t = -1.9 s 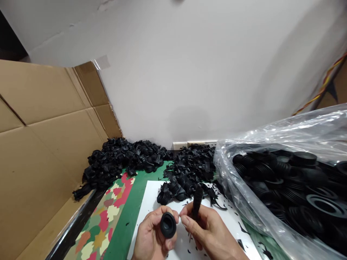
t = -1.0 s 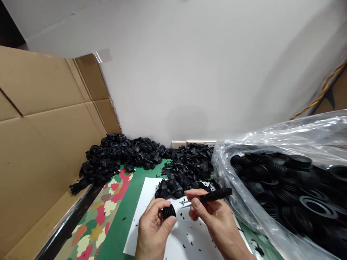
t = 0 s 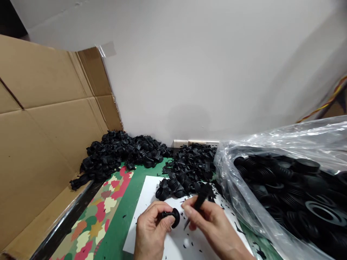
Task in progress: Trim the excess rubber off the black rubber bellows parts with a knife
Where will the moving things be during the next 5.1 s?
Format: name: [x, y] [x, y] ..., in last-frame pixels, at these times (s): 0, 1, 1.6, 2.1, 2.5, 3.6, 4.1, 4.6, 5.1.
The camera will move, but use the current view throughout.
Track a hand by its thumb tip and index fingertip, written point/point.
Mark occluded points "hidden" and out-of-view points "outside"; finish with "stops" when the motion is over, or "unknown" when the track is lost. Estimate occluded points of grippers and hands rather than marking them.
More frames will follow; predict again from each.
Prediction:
black-handled trimming knife: [198, 203] [207, 223] [211, 209] [207, 214] [206, 211] [224, 206] [209, 197] [190, 204] [189, 207]
black rubber bellows: [171, 217] [173, 222] [173, 220] [173, 221] [172, 220] [174, 221] [172, 218] [174, 214] [183, 229]
left hand: [174, 216]/[175, 213] [177, 220]/[179, 218] [176, 220]/[178, 214] [177, 221]/[178, 216] [175, 221]/[177, 217] [176, 222]/[178, 218] [176, 220]/[176, 213] [182, 220]/[174, 207] [182, 217]/[179, 222]
right hand: [184, 206]/[183, 211] [184, 216]/[182, 224] [190, 211]/[187, 209] [185, 216]/[183, 216] [186, 215]/[183, 214] [198, 199]/[196, 201] [195, 194]/[192, 200] [178, 208]/[179, 217] [184, 211]/[188, 223]

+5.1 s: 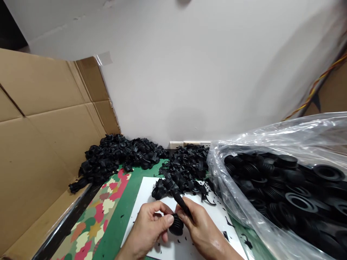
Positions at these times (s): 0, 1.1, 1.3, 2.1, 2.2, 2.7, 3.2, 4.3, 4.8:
black-handled trimming knife: [182, 204] [185, 202] [185, 203] [183, 205] [183, 206] [175, 214] [181, 208] [183, 204] [184, 207]
black rubber bellows: [176, 225] [175, 221] [176, 223] [171, 214] [171, 214] [173, 223] [172, 219] [168, 220] [166, 213]
left hand: [175, 214]/[173, 219] [171, 213]/[174, 222] [171, 210]/[172, 223] [171, 209]/[171, 218] [170, 208]/[171, 220] [168, 215]/[172, 230] [169, 216]/[171, 226] [162, 213]/[168, 224] [157, 220]/[168, 221]
right hand: [177, 208]/[181, 219] [177, 204]/[180, 215] [177, 204]/[178, 214] [175, 209]/[177, 220] [174, 209]/[176, 221] [179, 216]/[177, 226] [181, 216]/[180, 220] [171, 209]/[169, 208] [173, 218]/[174, 218]

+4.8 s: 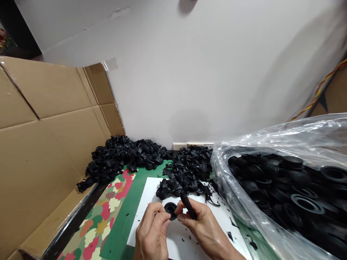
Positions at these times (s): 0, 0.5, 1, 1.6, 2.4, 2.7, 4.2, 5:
black-handled trimming knife: [188, 205] [190, 205] [191, 202] [193, 201] [194, 201] [194, 200] [309, 180] hidden
cluster of untrimmed rubber bellows: [174, 186] [174, 186] [174, 186] [174, 186] [174, 186] [174, 186] [174, 186] [171, 173]
left hand: [163, 217]/[173, 218] [163, 217]/[174, 216] [168, 218]/[177, 216] [168, 216]/[177, 216] [167, 216]/[177, 215] [168, 217]/[176, 216] [145, 190]/[149, 196] [157, 158]/[156, 161]
right hand: [178, 215]/[178, 216] [176, 214]/[176, 211] [176, 214]/[177, 210] [180, 214]/[180, 208] [177, 210]/[181, 207] [178, 210]/[184, 208] [305, 185]/[297, 181] unknown

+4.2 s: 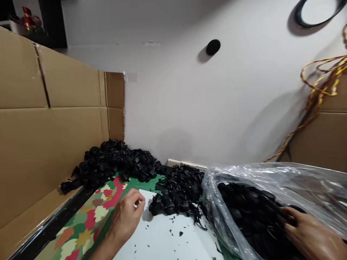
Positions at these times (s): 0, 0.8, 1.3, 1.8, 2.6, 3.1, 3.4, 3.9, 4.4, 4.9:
black-handled trimming knife: [286, 215] hidden hidden hidden [201, 215] [202, 216] [199, 217] [208, 210] [201, 218] [191, 239]
cluster of untrimmed rubber bellows: [168, 203] [170, 187] [186, 236] [177, 231] [176, 219] [177, 220] [181, 218] [182, 217] [178, 216] [183, 213]
black rubber bellows: hidden hidden hidden [160, 230] [169, 222] [169, 222] [172, 224] [161, 222] [165, 221] [167, 219]
left hand: [143, 200]/[146, 206] [163, 169]/[162, 172] [170, 209]/[167, 213] [166, 214]/[161, 216] [173, 226]/[168, 225] [175, 228]/[171, 225] [178, 226]/[175, 232] [162, 215]/[159, 226] [170, 222]/[163, 230] [176, 225]/[168, 237]

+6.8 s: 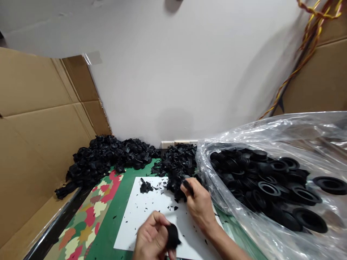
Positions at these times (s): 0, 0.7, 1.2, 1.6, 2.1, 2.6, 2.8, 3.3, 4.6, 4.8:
black-handled trimming knife: [188, 187] [183, 205] [177, 210] [193, 197] [179, 218] [169, 234] [168, 224] [197, 192] [185, 203] [185, 203]
black rubber bellows: [172, 236] [156, 211] [163, 209] [142, 200] [154, 207] [160, 208] [157, 210] [160, 223] [154, 217] [154, 216]
left hand: [168, 223]/[166, 223] [156, 206]/[154, 205] [165, 207]/[165, 205] [137, 194]/[146, 195] [149, 203]/[155, 198] [161, 210]/[158, 199] [162, 212]/[154, 202] [157, 207]/[165, 214] [152, 205]/[159, 208] [153, 205]/[160, 208]
right hand: [185, 184]/[182, 190] [172, 200]/[169, 205] [165, 206]/[173, 219] [178, 193]/[179, 204] [170, 209]/[164, 211] [167, 215]/[164, 223] [170, 212]/[166, 217] [191, 185]/[188, 188] [181, 200]/[176, 202] [181, 200]/[175, 202]

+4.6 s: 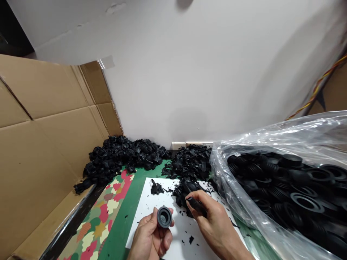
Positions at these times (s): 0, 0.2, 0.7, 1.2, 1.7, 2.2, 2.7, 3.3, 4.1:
black-handled trimming knife: [197, 207] [197, 206] [197, 206] [197, 207] [196, 206] [194, 210] [189, 212] [186, 212] [190, 203]
black rubber bellows: [164, 217] [164, 217] [163, 217] [163, 217] [162, 215] [162, 213] [165, 215] [168, 216] [175, 211]
left hand: [162, 205]/[170, 209] [163, 206]/[170, 210] [164, 206]/[170, 210] [162, 205]/[170, 208] [162, 203]/[169, 207] [160, 202]/[162, 213] [162, 202]/[165, 214] [165, 203]/[167, 216] [174, 202]/[170, 208]
right hand: [193, 203]/[187, 205] [193, 203]/[187, 205] [193, 203]/[187, 205] [193, 204]/[187, 206] [192, 203]/[187, 206] [189, 205]/[185, 211] [181, 207]/[181, 218] [176, 212]/[175, 219] [175, 204]/[178, 216]

